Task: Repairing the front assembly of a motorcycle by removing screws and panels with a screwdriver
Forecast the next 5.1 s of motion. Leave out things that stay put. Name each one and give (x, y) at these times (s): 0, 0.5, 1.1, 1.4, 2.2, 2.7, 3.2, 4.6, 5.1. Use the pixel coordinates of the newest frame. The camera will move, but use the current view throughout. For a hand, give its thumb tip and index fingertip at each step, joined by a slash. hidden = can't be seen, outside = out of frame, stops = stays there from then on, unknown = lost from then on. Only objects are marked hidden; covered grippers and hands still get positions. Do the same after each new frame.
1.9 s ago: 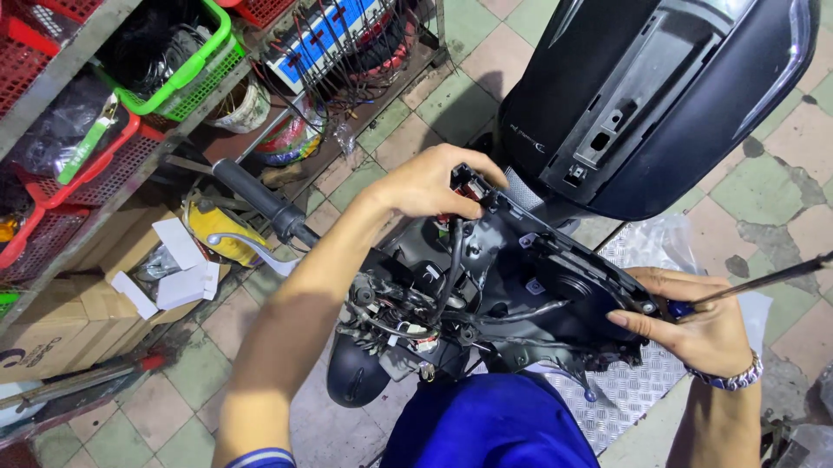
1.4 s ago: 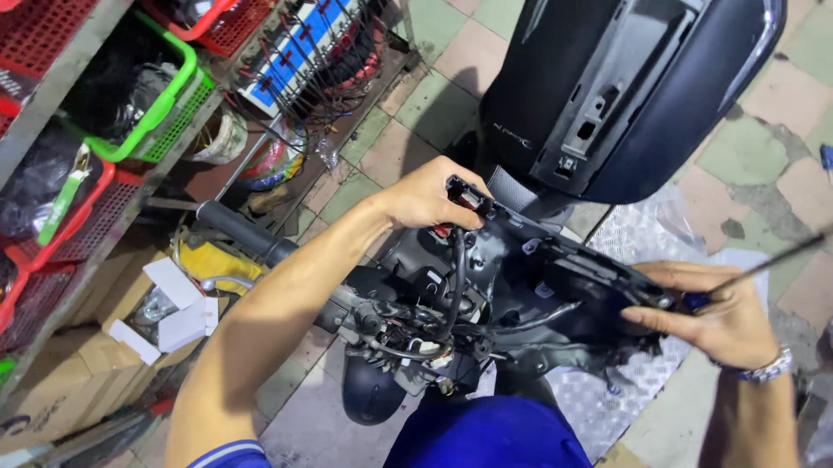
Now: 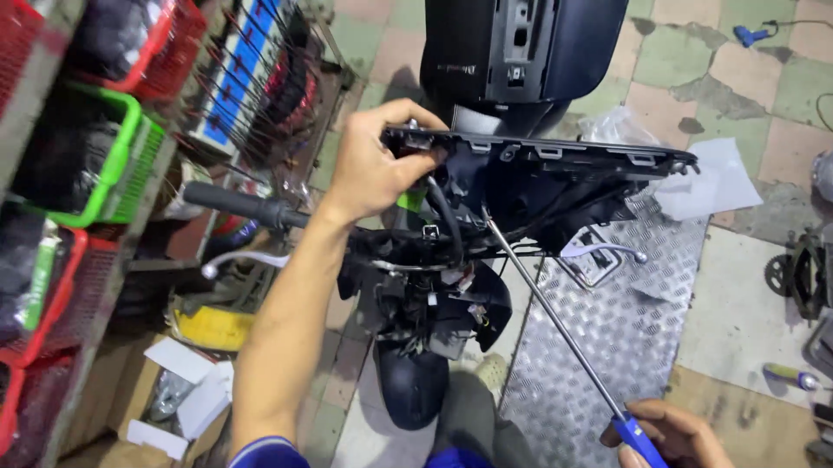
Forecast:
long blue-handled screwdriver: (579, 358) (555, 359) (520, 362) (505, 342) (513, 346) (514, 355) (509, 365) (501, 372) (503, 370)
black plastic handlebar cover panel: (534, 175) (542, 168) (536, 155) stops
left hand: (446, 149)/(445, 129) (446, 153)/(453, 134) (429, 157)/(440, 137) (429, 160)/(440, 139) (428, 161)/(440, 139) stops
right hand: (621, 453)/(635, 408) (580, 452)/(593, 418) (528, 456)/(557, 410) (520, 429)/(542, 387) (524, 438)/(553, 393) (521, 454)/(551, 406) outside/(545, 424) outside/(535, 455) outside/(538, 455)

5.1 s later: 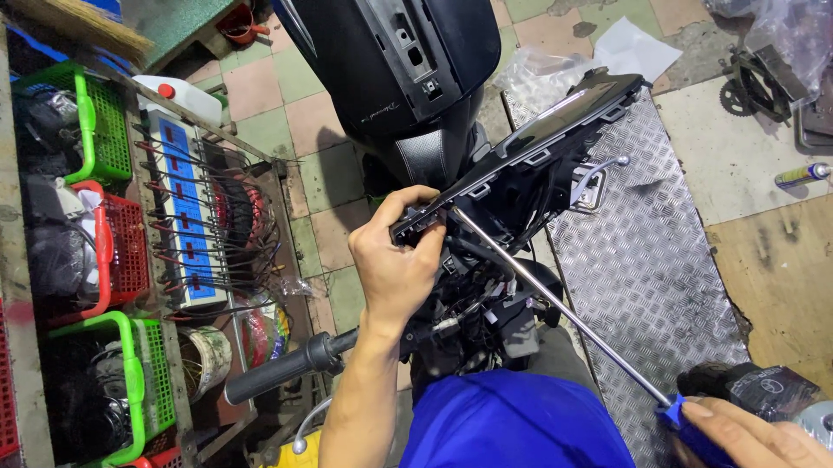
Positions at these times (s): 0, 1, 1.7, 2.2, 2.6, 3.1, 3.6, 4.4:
long blue-handled screwdriver: (599, 343) (610, 326) (619, 354) (610, 366) (602, 375) (598, 381) (600, 382) (573, 391)
black plastic handlebar cover panel: (525, 159) (521, 152) (540, 155) (541, 152) (545, 157) (543, 158) (539, 157) (555, 158)
left hand: (433, 224)/(436, 199) (434, 219)/(435, 194) (447, 230)/(448, 202) (448, 236)/(448, 210) (447, 238)/(447, 214) (444, 237)/(444, 214) (440, 237)/(440, 213) (445, 237)/(453, 217)
right hand: (686, 443)/(685, 401) (673, 396)/(712, 382) (688, 420)/(665, 406) unknown

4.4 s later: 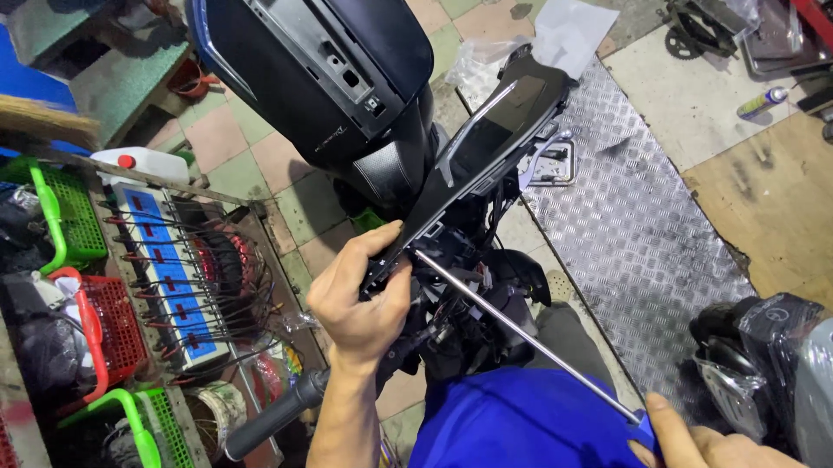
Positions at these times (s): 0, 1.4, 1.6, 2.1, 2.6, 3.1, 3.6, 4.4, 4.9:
long blue-handled screwdriver: (569, 368) (577, 389) (573, 384) (569, 376) (559, 362) (577, 364) (570, 359) (563, 385) (578, 378)
left hand: (394, 253)/(394, 234) (403, 262)/(402, 245) (401, 260)/(399, 246) (397, 259)/(396, 245) (388, 257)/(385, 241) (392, 262)/(389, 251) (391, 259)/(387, 250) (391, 262)/(385, 256) (390, 269)/(386, 267)
right hand: (636, 447)/(646, 395) outside/(659, 438) (643, 460)/(654, 402) (630, 435)/(647, 387) (627, 430)/(639, 392) (645, 420)/(657, 397) (642, 395)/(637, 423) (641, 429)/(610, 438) (644, 419)/(627, 409)

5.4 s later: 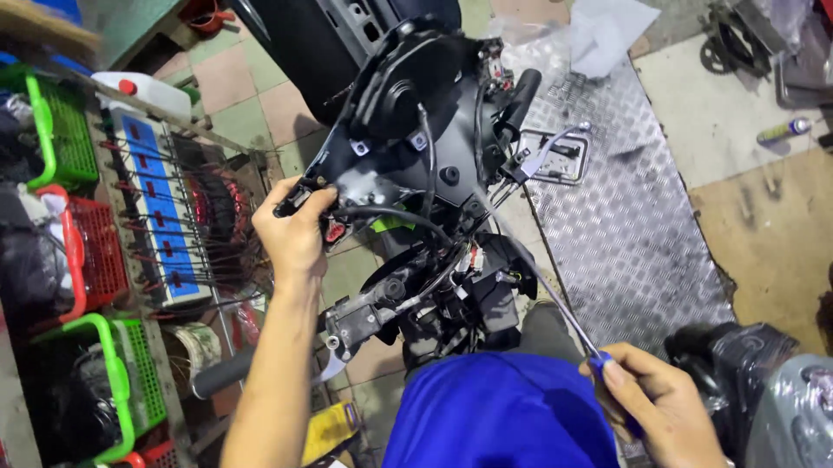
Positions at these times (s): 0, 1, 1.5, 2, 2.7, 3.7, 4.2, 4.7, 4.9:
long blue-handled screwdriver: (568, 315) (559, 267) (550, 271) (504, 301) (264, 417) (230, 289) (240, 277) (239, 240) (233, 223)
black plastic handlebar cover panel: (406, 140) (408, 180) (428, 177) stops
left hand: (334, 190)/(318, 183) (345, 226)/(334, 214) (348, 221)/(342, 208) (498, 446)/outside (83, 349)/(104, 334) (196, 159)/(235, 170) (346, 194)/(356, 192) (383, 228)/(397, 235) (383, 221)/(391, 237)
right hand: (606, 366)/(582, 373) (589, 324)/(569, 323) (582, 333)/(562, 318) (550, 361)/(530, 334) outside/(302, 437) (181, 368)/(198, 345) (154, 284)/(194, 271) (171, 217)/(195, 217) (177, 201)/(198, 203)

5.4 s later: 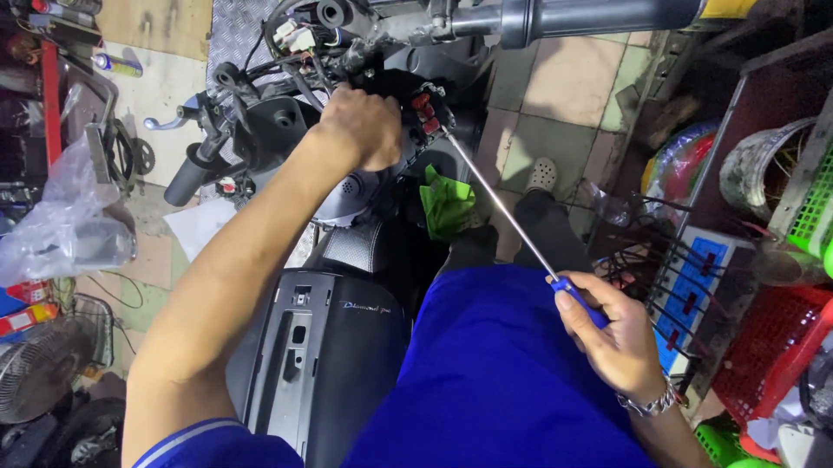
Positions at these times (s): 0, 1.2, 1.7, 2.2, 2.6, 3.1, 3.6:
long blue-handled screwdriver: (523, 234) (514, 218) (474, 205) (466, 207) (445, 207) (443, 205) (450, 208)
left hand: (400, 143)/(380, 132) (379, 123)/(377, 117) (389, 120)/(380, 115) (394, 123)/(387, 118) (393, 120)/(387, 122) (398, 122)/(388, 115) (393, 120)/(389, 123)
right hand: (559, 297)/(552, 286) (553, 285)/(546, 280) (502, 263)/(503, 254) (489, 260)/(488, 250) (462, 271)/(478, 266) (467, 244)/(462, 271) (463, 253)/(463, 263)

